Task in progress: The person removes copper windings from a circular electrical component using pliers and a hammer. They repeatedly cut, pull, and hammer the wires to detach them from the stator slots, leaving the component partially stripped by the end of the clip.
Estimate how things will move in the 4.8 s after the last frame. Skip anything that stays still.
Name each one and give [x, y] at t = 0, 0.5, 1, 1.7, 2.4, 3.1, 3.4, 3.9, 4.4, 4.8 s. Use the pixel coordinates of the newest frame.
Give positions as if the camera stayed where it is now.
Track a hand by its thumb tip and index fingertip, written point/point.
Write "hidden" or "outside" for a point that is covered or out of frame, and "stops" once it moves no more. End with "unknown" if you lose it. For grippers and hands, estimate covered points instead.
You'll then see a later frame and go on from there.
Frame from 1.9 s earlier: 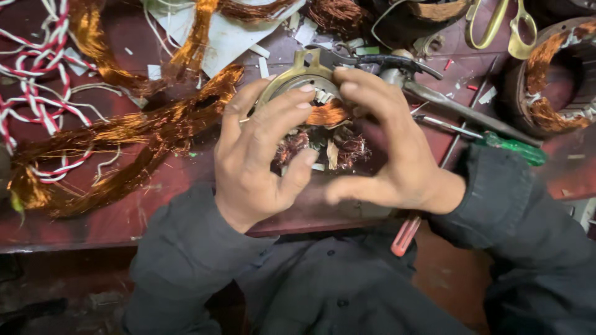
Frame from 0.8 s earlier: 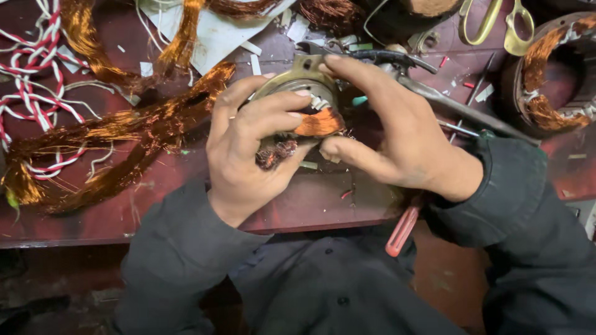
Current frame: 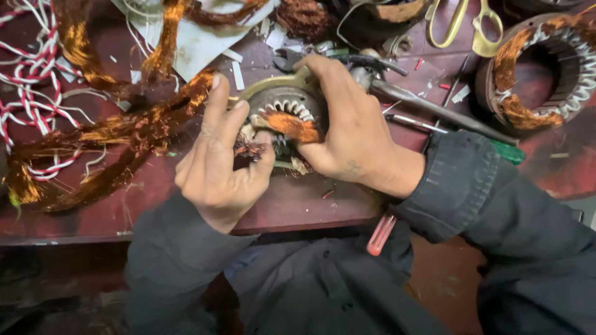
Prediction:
copper-wound stator with brass mounting flange: [284, 116] [283, 114] [286, 115] [289, 112] [294, 105] [291, 115] [289, 106] stops
left hand: [260, 129]/[235, 101] [245, 135]/[241, 100] [249, 119]/[232, 104] [264, 144]/[237, 105] [256, 125]/[242, 94] [264, 131]/[263, 131] [259, 139]/[243, 144] [246, 136]/[257, 142] [258, 126]/[255, 118] [171, 123]/[172, 120]
right hand: [298, 130]/[308, 65] [305, 125]/[313, 54] [303, 124]/[321, 65] [312, 122]/[333, 63] [313, 113]/[337, 54] [302, 123]/[325, 69] [308, 115]/[326, 59] [313, 110]/[332, 52] [312, 119]/[331, 57] [307, 113]/[328, 55]

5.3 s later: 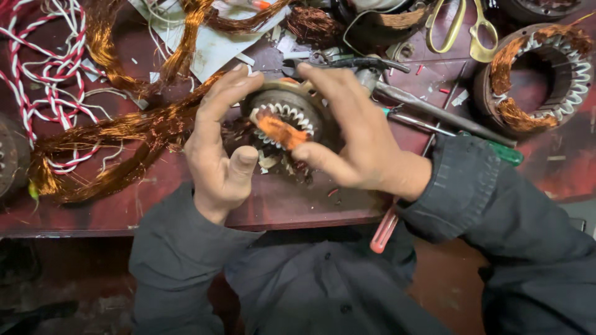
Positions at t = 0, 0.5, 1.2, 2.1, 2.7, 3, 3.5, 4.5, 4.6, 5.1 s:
copper-wound stator with brass mounting flange: [282, 123] [257, 169] [284, 158] [269, 104] [272, 86] [280, 84] [264, 84] [271, 83] [268, 83] [270, 91]
left hand: [254, 154]/[242, 88] [182, 104]/[236, 134] [334, 59]/[329, 102] [292, 86]/[274, 18] [267, 97]/[232, 35] [272, 84]/[251, 41] [266, 111]/[220, 15] [262, 89]/[226, 23] [259, 91]/[229, 26] [263, 94]/[230, 19]
right hand: [291, 157]/[310, 69] [294, 213]/[289, 139] [293, 215]/[320, 132] [295, 144]/[286, 123] [281, 127]/[290, 123] [288, 130]/[287, 121] [267, 98]/[256, 13] [303, 90]/[301, 22] [301, 93]/[296, 24] [309, 93]/[299, 51]

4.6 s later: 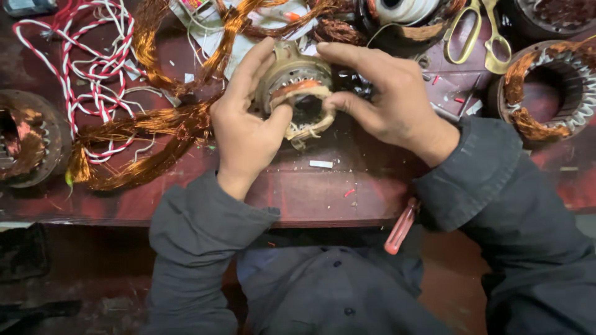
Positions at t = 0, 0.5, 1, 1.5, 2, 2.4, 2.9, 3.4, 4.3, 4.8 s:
copper-wound stator with brass mounting flange: [296, 93] [300, 99] [317, 91] [305, 72] [301, 62] [296, 62] [299, 61] [307, 78] [306, 65] [298, 91]
left hand: [285, 101]/[266, 45] [294, 100]/[271, 39] [294, 62]/[290, 29] [309, 54]/[298, 13] [304, 49]/[291, 3] [286, 44]/outside [297, 42]/outside [320, 60]/[311, 17] [305, 46]/[295, 15] [316, 61]/[287, 58]
right hand: [324, 102]/[325, 44] [331, 103]/[327, 66] [308, 152]/[325, 132] [301, 128]/[316, 101] [313, 109]/[318, 99] [316, 108]/[323, 105] [354, 57]/[366, 55] [333, 106]/[350, 94] [316, 154]/[361, 147] [336, 93]/[333, 72]

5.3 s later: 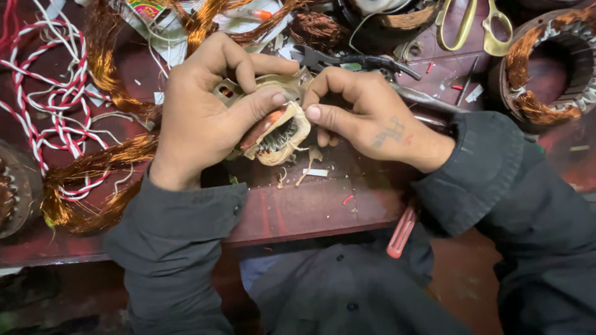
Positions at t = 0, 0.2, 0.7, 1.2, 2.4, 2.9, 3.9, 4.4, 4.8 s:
copper-wound stator with brass mounting flange: [270, 116] [267, 110] [265, 106] [268, 109] [261, 109] [276, 112] [265, 100] [258, 95] [256, 89]
left hand: [282, 89]/[247, 88] [272, 80]/[244, 71] [266, 74]/[245, 68] [275, 79]/[255, 78] [264, 66]/[246, 60] [287, 85]/[275, 75] [263, 60]/[254, 48] [248, 41]/[242, 32] [219, 26]/[221, 38]
right hand: [307, 111]/[309, 113] [313, 107]/[319, 103] [301, 222]/[306, 208] [313, 100]/[312, 87] [314, 117]/[298, 104] [317, 151]/[312, 134] [278, 151]/[277, 124] [285, 152]/[273, 109] [273, 142]/[276, 108]

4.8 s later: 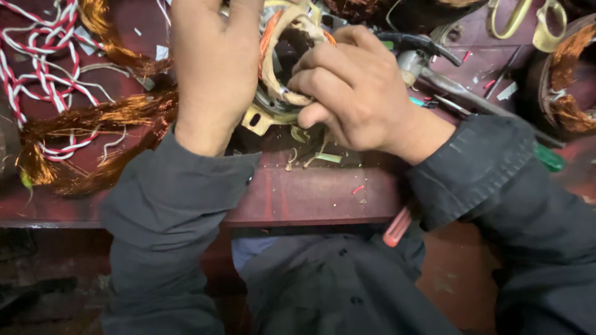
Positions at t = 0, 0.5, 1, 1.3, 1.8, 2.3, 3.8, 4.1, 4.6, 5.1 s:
copper-wound stator with brass mounting flange: [284, 61] [286, 64] [285, 67] [299, 76] [316, 59] outside [213, 14] [230, 28] [250, 85] [289, 8]
cutting pliers with teal and black handles: [386, 45] [386, 45] [386, 45] [386, 45] [385, 39] [384, 36] [348, 61] [350, 67] [360, 90] [404, 49]
left hand: outside outside/[241, 13] outside/[241, 14] [277, 7]/outside [232, 59]/outside [159, 44]/outside [174, 68]/outside [214, 90]/outside [289, 149]/[175, 28] [285, 58]/outside
right hand: [298, 121]/[302, 84] [300, 113]/[314, 90] [298, 104]/[320, 91] [316, 133]/[315, 97] [404, 108]/[366, 62] [361, 60]/[383, 30] [359, 107]/[356, 65] [358, 110]/[355, 75] [369, 110]/[370, 93] [416, 75]/[426, 48]

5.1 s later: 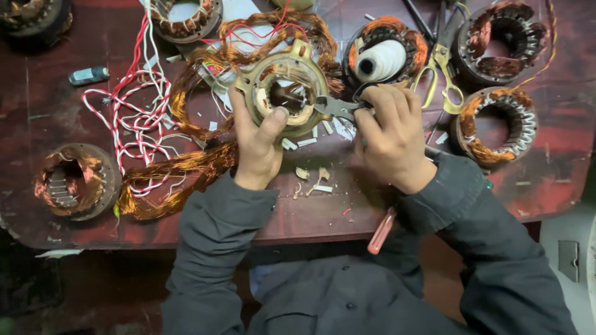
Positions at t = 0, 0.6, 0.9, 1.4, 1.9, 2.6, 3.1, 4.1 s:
copper-wound stator with brass mounting flange: [284, 93] [278, 100] [273, 115] [268, 118] [261, 105] [268, 113] [268, 118] [256, 111]
cutting pliers with teal and black handles: [352, 112] [352, 119] [342, 135] [337, 156] [332, 122] [342, 122] [336, 139] [353, 114]
left hand: [281, 115]/[250, 67] [261, 113]/[244, 73] [245, 111]/[245, 83] [220, 112]/[248, 99] [216, 97]/[238, 78] [235, 120]/[232, 91] [229, 117]/[251, 89] [214, 120]/[221, 94]
right hand: [361, 125]/[359, 109] [360, 129]/[358, 118] [354, 147]/[352, 137] [350, 170]/[338, 168] [342, 144]/[335, 120] [350, 138]/[345, 121] [347, 154]/[345, 144] [370, 126]/[352, 99]

